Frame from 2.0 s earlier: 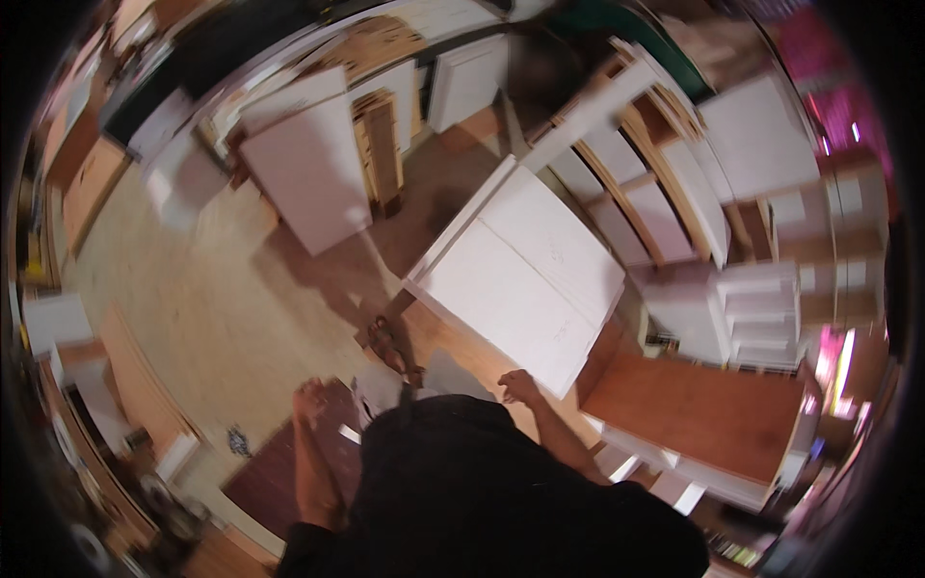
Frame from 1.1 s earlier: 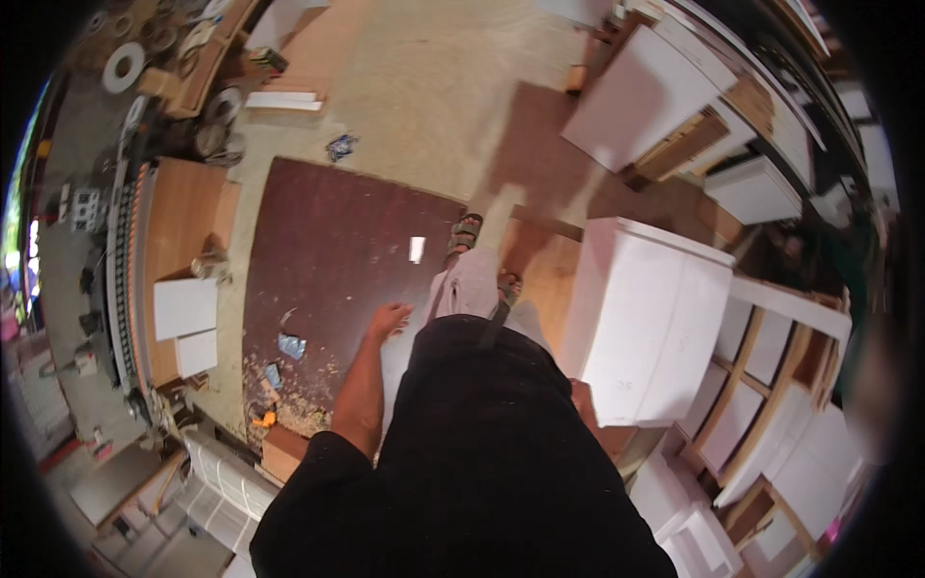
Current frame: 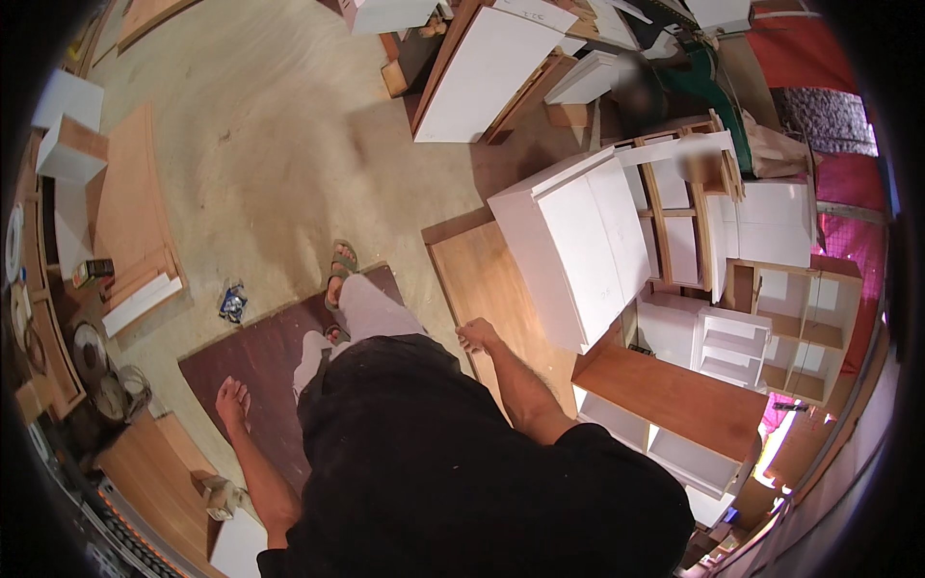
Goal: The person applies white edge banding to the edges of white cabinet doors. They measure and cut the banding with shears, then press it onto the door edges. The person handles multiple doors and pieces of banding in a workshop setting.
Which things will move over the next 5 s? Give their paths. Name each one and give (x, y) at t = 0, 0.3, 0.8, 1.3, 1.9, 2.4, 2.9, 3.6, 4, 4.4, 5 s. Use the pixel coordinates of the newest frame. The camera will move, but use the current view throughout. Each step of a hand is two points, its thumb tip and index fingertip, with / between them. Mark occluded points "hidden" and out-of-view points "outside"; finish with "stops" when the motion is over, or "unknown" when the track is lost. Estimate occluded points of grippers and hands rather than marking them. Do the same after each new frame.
left hand: (226, 379)/(234, 385) (224, 307)/(229, 322) (188, 164)/(181, 174) (162, 182)/(169, 176) (183, 148)/(191, 148) (166, 167)/(168, 169) (160, 125)/(162, 126) (167, 127)/(167, 132) (160, 72)/(160, 86) (315, 28)/(318, 22) (338, 99)/(334, 95)
right hand: (453, 329)/(458, 338) (408, 255)/(412, 265) (351, 326)/(346, 334) (251, 339)/(253, 340) (212, 327)/(203, 339) (250, 269)/(242, 279) (284, 169)/(281, 183) outside outside (185, 37)/(187, 36) (165, 160)/(168, 159)

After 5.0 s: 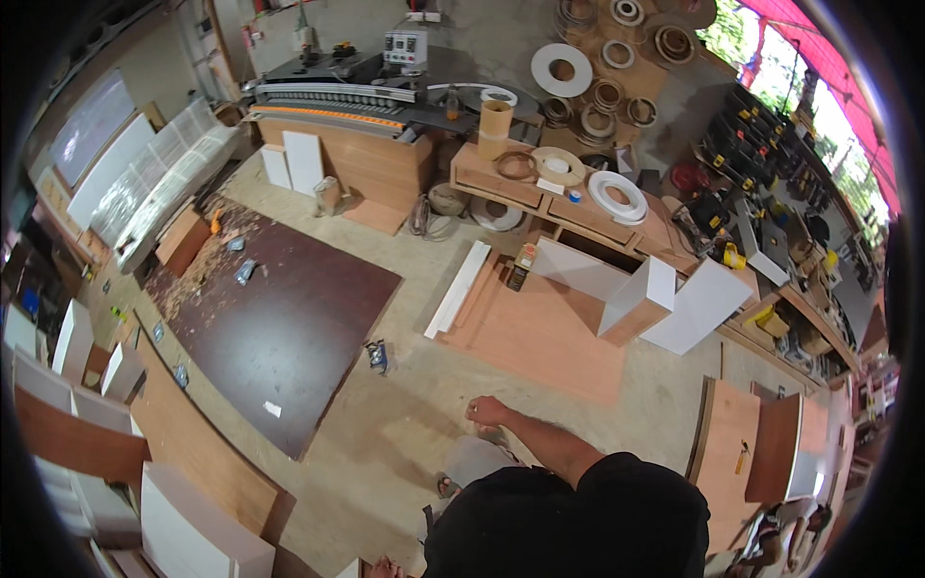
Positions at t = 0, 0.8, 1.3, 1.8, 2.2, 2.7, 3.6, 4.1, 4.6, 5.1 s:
white edge banding roll: (617, 197) (617, 197) (617, 197) (616, 197) (544, 221) (325, 304) (170, 325) (189, 290) (211, 296) (231, 281)
left hand: (384, 548)/(388, 549) (317, 413)/(317, 413) (374, 338)/(372, 341) (416, 340)/(405, 351) (435, 327)/(423, 339) (301, 313)/(316, 302) (185, 326)/(199, 338) (208, 322)/(204, 328) (212, 313)/(218, 322) (228, 308)/(233, 306)
right hand: (467, 416)/(471, 417) (474, 350)/(477, 356) (581, 279)/(584, 284) (609, 210)/(616, 200) (579, 202)/(583, 194) (373, 313)/(367, 310) (186, 319)/(194, 344) (196, 279)/(202, 288) (232, 277)/(245, 296) (290, 267)/(295, 285)

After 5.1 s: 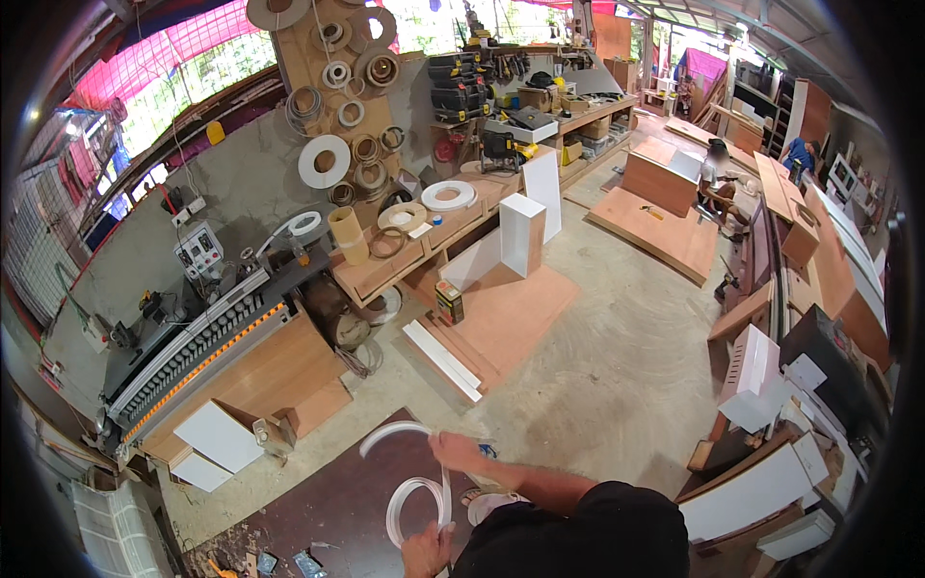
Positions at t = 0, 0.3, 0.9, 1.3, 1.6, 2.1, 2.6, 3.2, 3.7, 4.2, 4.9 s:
white edge banding roll: (419, 513) (422, 541) (596, 539) (697, 515) (703, 529) (679, 529) outside outside hidden hidden hidden
left hand: (450, 528)/(441, 528) (445, 563)/(439, 560) (564, 569)/(549, 567) (643, 553)/(638, 540) (644, 555)/(644, 538) (631, 539)/(607, 544) (545, 571)/(531, 553) outside outside unknown
right hand: (429, 435)/(441, 447) (478, 421)/(483, 435) (622, 486)/(604, 494) (677, 483)/(658, 478) (698, 504)/(686, 498) (675, 529)/(686, 531) outside outside outside unknown

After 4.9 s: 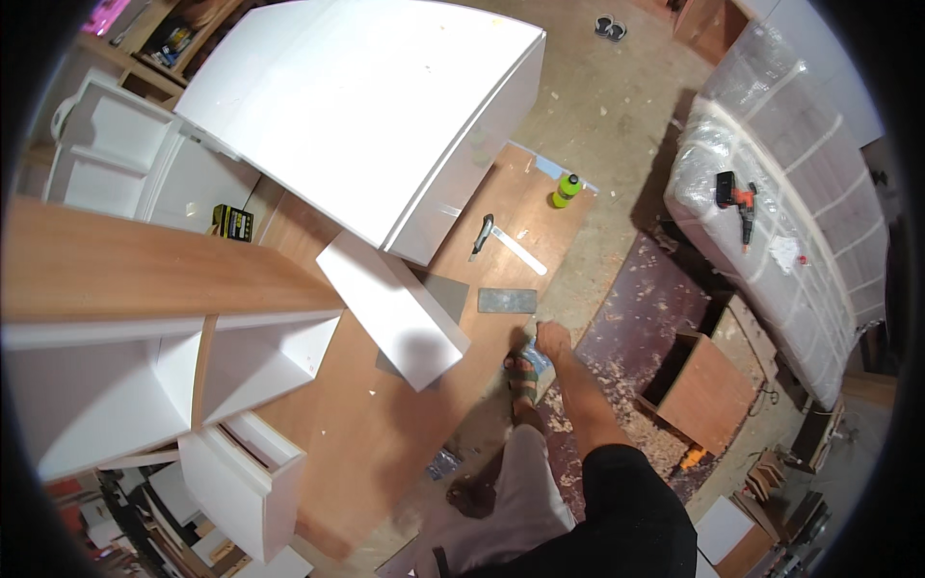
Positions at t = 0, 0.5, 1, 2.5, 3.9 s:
black utility knife: (483, 234) (489, 227) (523, 324) outside outside
left hand: (395, 577)/(391, 574) (370, 563)/(370, 564) outside outside outside
right hand: (539, 335)/(543, 333) (477, 251)/(476, 244) (517, 336)/(522, 322) outside outside

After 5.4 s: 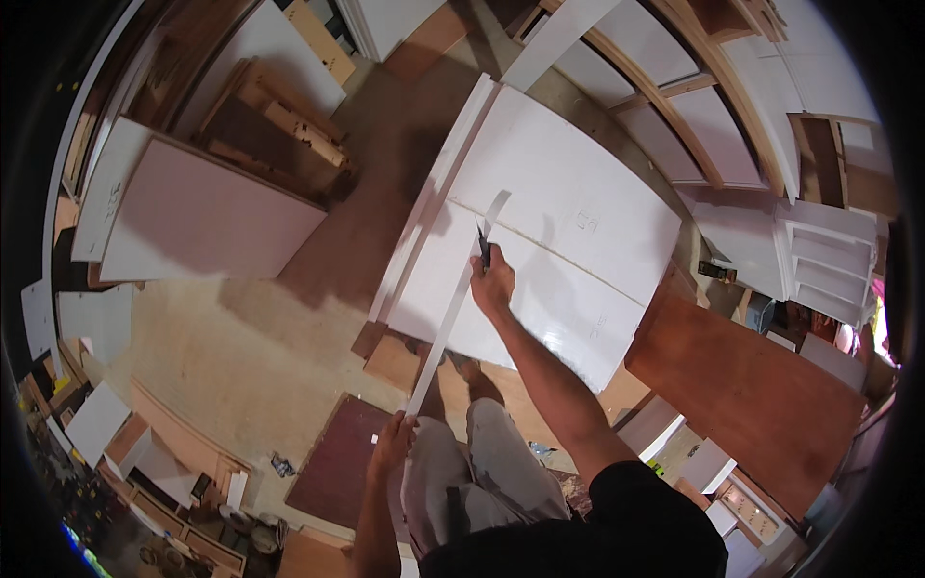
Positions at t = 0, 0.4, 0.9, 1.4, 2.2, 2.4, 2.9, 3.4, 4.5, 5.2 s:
white edge banding roll: (409, 419) (397, 395) (401, 354) (399, 356) (384, 336) (382, 337) (375, 343) (377, 349) (379, 352) (379, 398)
black utility knife: (484, 251) (525, 134) (512, 114) (497, 117) (497, 116) (498, 116) (506, 114) (512, 103) (525, 125) (441, 379)
left hand: (409, 418)/(414, 428) (397, 397)/(401, 408) (403, 366)/(408, 381) (398, 369)/(402, 389) (389, 361)/(394, 367) (387, 362)/(392, 368) (393, 350)/(393, 351) (396, 339)/(399, 349) (401, 339)/(402, 345) (394, 384)/(400, 388)
right hand: (474, 258)/(485, 253) (512, 146)/(523, 141) (502, 124)/(514, 111) (493, 128)/(503, 107) (490, 127)/(502, 105) (492, 128)/(504, 107) (495, 123)/(504, 108) (501, 113)/(506, 113) (509, 124)/(515, 117) (446, 389)/(439, 376)

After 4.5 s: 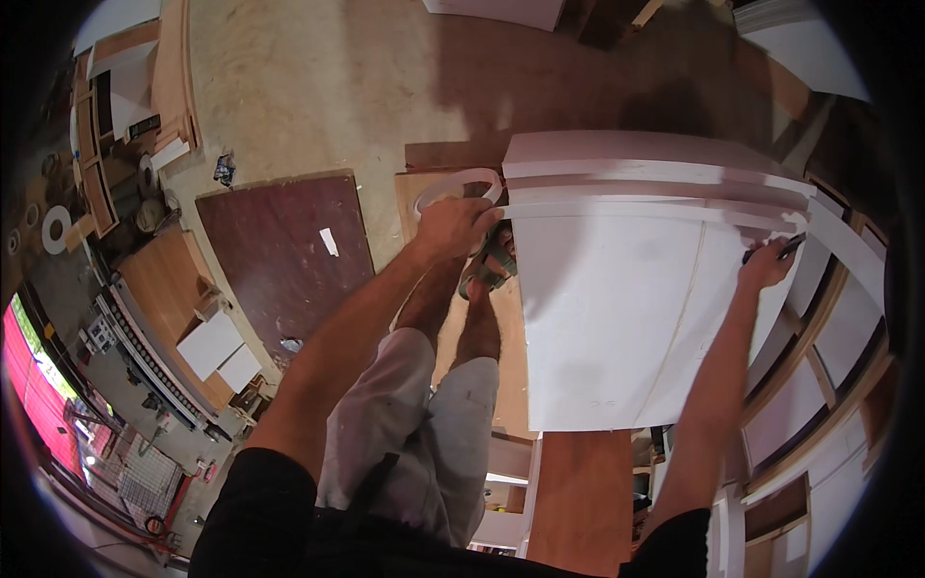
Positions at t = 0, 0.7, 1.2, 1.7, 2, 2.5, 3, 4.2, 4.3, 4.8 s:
white edge banding roll: (458, 195) (390, 224) (370, 217) (382, 211) stops
black utility knife: (783, 249) (471, 286) (444, 250) (428, 221) (425, 221) (423, 218) (425, 215) (429, 213) (428, 213) (433, 221)
left hand: (498, 215)/(485, 217) (423, 233)/(419, 238) (398, 213)/(399, 214) (410, 203)/(410, 203) stops
right hand: (782, 231)/(784, 231) (463, 300)/(471, 281) (441, 265)/(445, 246) (430, 237)/(432, 217) (426, 234)/(430, 218) (422, 230)/(426, 216) (424, 227)/(429, 216) (427, 225)/(435, 219) (427, 225)/(435, 219) (431, 235)/(440, 228)

